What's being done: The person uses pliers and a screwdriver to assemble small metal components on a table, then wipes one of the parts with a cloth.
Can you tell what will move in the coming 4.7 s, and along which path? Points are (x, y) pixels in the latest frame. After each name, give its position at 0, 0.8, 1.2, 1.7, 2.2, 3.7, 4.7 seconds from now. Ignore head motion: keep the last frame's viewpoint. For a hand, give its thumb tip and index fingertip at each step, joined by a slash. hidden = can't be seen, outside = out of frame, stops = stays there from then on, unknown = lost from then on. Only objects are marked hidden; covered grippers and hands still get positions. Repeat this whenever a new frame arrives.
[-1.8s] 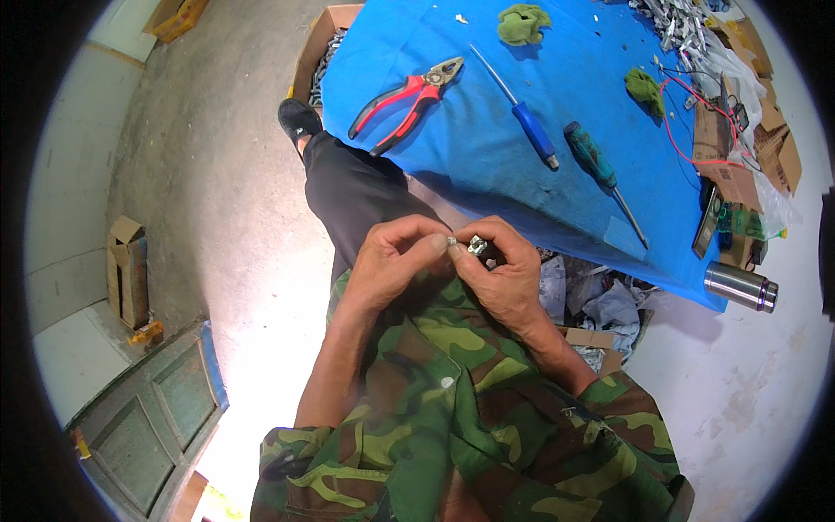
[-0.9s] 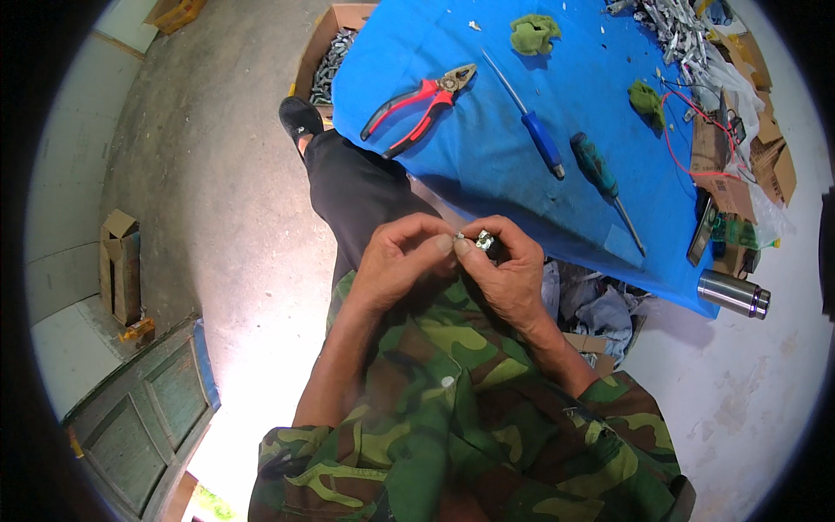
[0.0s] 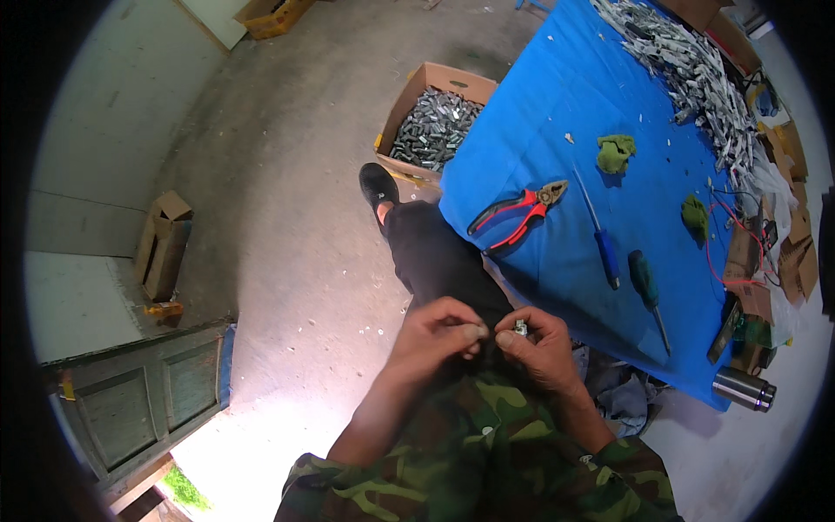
short shiny metal part: (521, 328) (527, 112) hidden hidden hidden hidden hidden
tiny pale metal piece: (483, 331) hidden hidden hidden (356, 252) hidden hidden
left hand: (476, 329)/(476, 323) (378, 310)/(378, 306) (377, 313)/(379, 309) (380, 293)/(383, 290) (349, 242)/(353, 237) (546, 131)/(539, 126) (660, 376)/(679, 359)
right hand: (499, 337)/(497, 330) (525, 122)/(521, 99) (560, 132)/(560, 115) (656, 266)/(664, 249) (638, 311)/(653, 298) (633, 308)/(646, 296) (628, 296)/(644, 289)

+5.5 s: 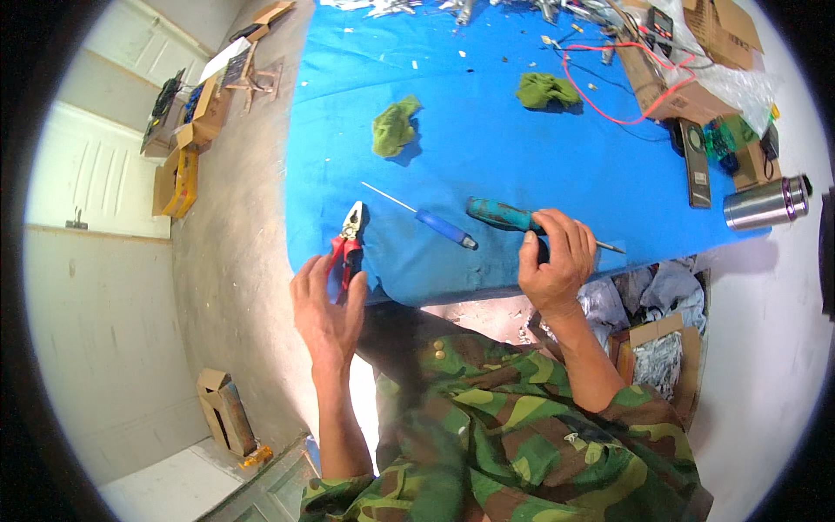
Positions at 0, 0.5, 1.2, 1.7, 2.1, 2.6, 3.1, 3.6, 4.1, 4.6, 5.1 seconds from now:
red and black pliers: (346, 245) (325, 237) (321, 214) stops
teal-handled screwdriver: (528, 222) (533, 219) (580, 154) (520, 139) (365, 175) (337, 208) stops
blue-handled screwdriver: (421, 215) (421, 215) (421, 215) (421, 215) (421, 215) (421, 215) (406, 199) (339, 151) (328, 151) stops
green cloth: (394, 127) (394, 127) (394, 127) (394, 127) (394, 127) (394, 127) (394, 127) (394, 127) (394, 136) (466, 246) (475, 191)
left hand: (355, 277)/(327, 257) (333, 257)/(313, 243) (329, 233)/(306, 223) (328, 234)/(308, 224) (307, 229)/(310, 227) (311, 229)/(310, 226) (323, 227)/(311, 225) (325, 229)/(313, 226) (324, 228)/(311, 225) (321, 228)/(311, 224) (317, 223)/(309, 221)
right hand: (534, 235)/(539, 216) (535, 232)/(540, 206) (576, 163)/(580, 142) (526, 154)/(521, 128) (382, 171)/(365, 174) (363, 202)/(358, 193) (404, 190)/(424, 188) (331, 142)/(353, 135) (393, 144)/(398, 119) (493, 274)/(474, 251) (477, 205)/(479, 182)

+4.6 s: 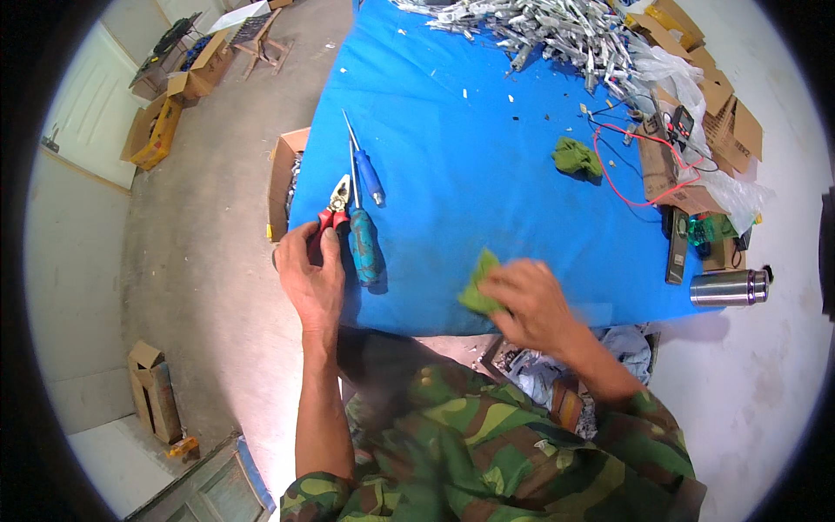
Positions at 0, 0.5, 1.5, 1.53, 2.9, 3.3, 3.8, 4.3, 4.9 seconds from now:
green cloth: (480, 286) (512, 240) (583, 275) (585, 279) (617, 253) stops
long silver metal part: hidden hidden hidden hidden (520, 56) (522, 56) (520, 84) (512, 270) (485, 326)
left hand: (329, 234)/(317, 227) (325, 227)/(314, 222) (319, 231)/(308, 224) (319, 232)/(307, 225) (319, 246)/(309, 237) (321, 254)/(310, 241) (320, 245)/(311, 236) (319, 231)/(310, 224) (322, 226)/(310, 221)
right hand: (496, 315)/(485, 292) (505, 251)/(512, 231) (576, 285)/(585, 271) (578, 285)/(587, 271) (510, 96)/(517, 98) (510, 64)/(525, 77) (520, 101)/(514, 109) (521, 281)/(495, 285) (499, 331)/(472, 336)

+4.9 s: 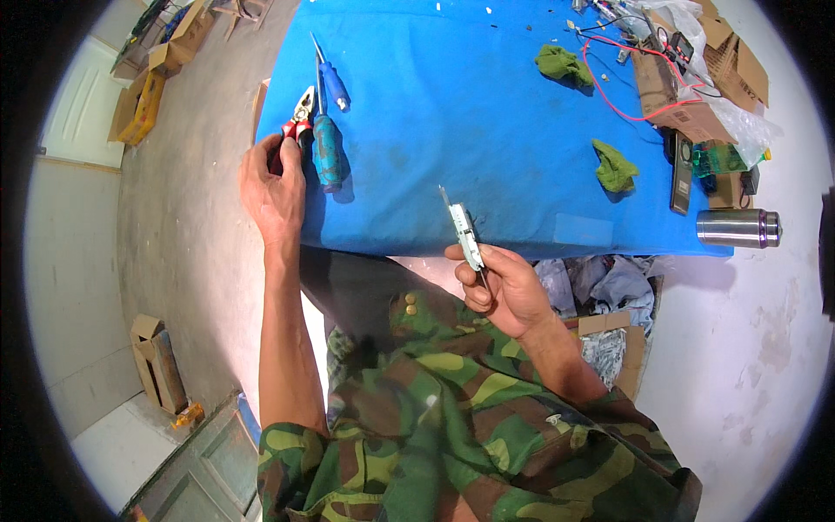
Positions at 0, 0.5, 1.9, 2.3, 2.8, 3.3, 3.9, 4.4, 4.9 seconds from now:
green cloth: (613, 167) (613, 167) (608, 170) (447, 206) (472, 218) (428, 197) (470, 198) (468, 231) (447, 208)
long silver metal part: (463, 232) (465, 234) (560, 254) (514, 236) (495, 253) (488, 232) (491, 242) (479, 234) (479, 243)
left hand: (289, 141)/(279, 139) (289, 139)/(278, 139) (596, 187)/(605, 172) (447, 230)/(439, 206) (477, 237)/(475, 223) (428, 200)/(415, 186) (469, 208)/(460, 195) (475, 258)/(472, 238) (445, 218)/(433, 207)
right hand: (484, 246)/(454, 252) (484, 247)/(451, 249) (548, 275)/(522, 272) (510, 262)/(479, 269) (484, 267)/(474, 261) (487, 265)/(471, 264) (484, 265)/(476, 264) (475, 268)/(472, 257) (472, 273)/(473, 266)

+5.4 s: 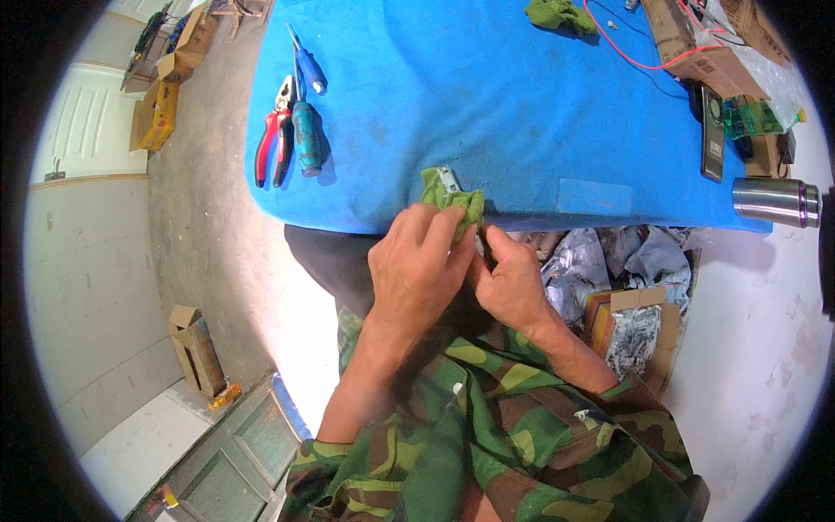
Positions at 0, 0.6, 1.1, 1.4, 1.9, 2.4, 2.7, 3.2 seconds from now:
green cloth: (450, 200) (438, 200) (433, 183) (437, 197) (436, 183) (440, 197) (445, 204) (421, 187)
long silver metal part: (465, 211) (470, 220) (466, 221) (468, 223) (468, 223) (473, 227) (454, 210) (457, 219)
left hand: (461, 227)/(454, 210) (445, 229)/(434, 210) (435, 200)/(423, 187) (443, 226)/(434, 208) (439, 200)/(427, 189) (448, 224)/(439, 206) (458, 235)/(451, 219) (421, 205)/(410, 192)
right hand: (467, 250)/(473, 242) (468, 245)/(475, 235) (469, 247)/(472, 218) (467, 245)/(472, 222) (469, 247)/(472, 216) (486, 242)/(469, 230) (476, 242)/(464, 230) (467, 247)/(458, 235)

